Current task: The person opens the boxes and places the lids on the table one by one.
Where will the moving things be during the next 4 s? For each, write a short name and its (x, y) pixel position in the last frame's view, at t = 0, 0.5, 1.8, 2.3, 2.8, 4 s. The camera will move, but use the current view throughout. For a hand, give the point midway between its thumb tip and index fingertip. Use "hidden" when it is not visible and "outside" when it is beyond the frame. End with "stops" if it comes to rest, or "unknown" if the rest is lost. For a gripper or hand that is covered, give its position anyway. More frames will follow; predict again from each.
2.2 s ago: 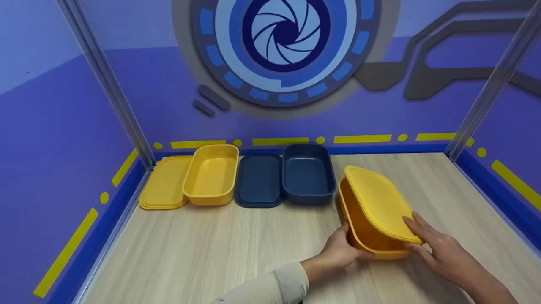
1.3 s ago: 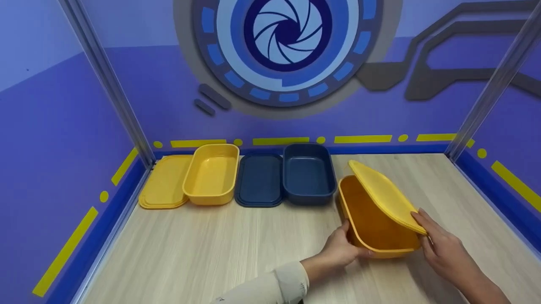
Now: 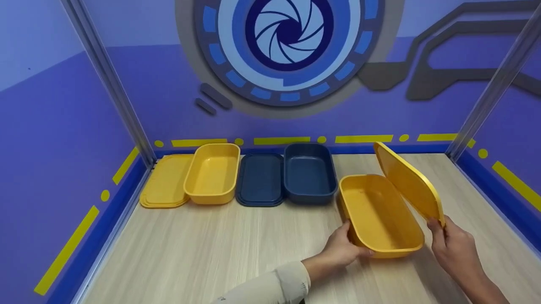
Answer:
yellow box lid: (411, 183) (420, 182) (450, 189) (456, 194) (463, 201) (476, 212)
right hand: (430, 223) (437, 217) (466, 218) (472, 218) (483, 223) (492, 234)

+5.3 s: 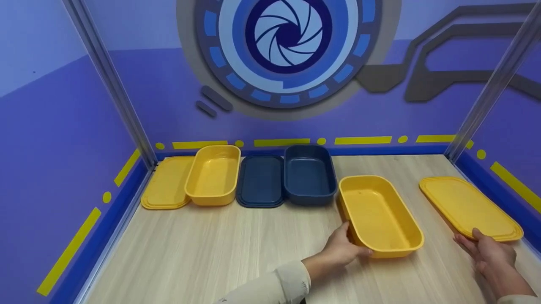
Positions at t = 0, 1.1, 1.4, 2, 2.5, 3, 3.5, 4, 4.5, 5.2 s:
yellow box lid: (470, 208) (461, 198) (458, 195) (455, 189) (453, 185) (450, 181) stops
right hand: (480, 232) (467, 220) (466, 217) (464, 211) (460, 207) (456, 205) (454, 203) (453, 205) (452, 205) (423, 197)

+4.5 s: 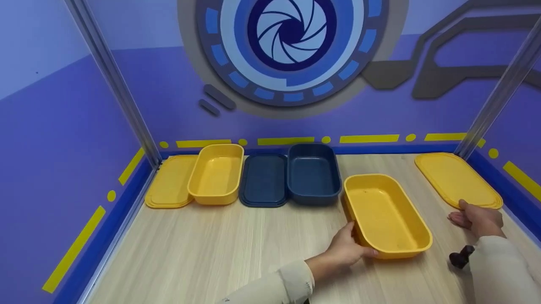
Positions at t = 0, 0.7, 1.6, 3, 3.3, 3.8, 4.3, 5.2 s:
yellow plastic box: (386, 216) (386, 216) (386, 216) (385, 216) (386, 215) (388, 213) (390, 210) (394, 203)
left hand: (372, 240) (373, 241) (377, 240) (374, 238) (373, 236) (375, 234) (375, 229) (381, 225)
right hand: (462, 206) (431, 197) (415, 226) (414, 229) (415, 229) (417, 226) (418, 223) (422, 217)

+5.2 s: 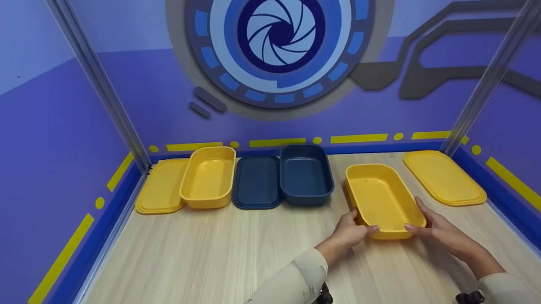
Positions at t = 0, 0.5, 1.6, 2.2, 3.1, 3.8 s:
yellow plastic box: (385, 201) (386, 198) (391, 188) (391, 181) (387, 174) (385, 171)
left hand: (373, 222) (376, 219) (377, 206) (378, 201) (375, 194) (373, 191)
right hand: (412, 213) (414, 209) (418, 198) (418, 193) (415, 184) (413, 181)

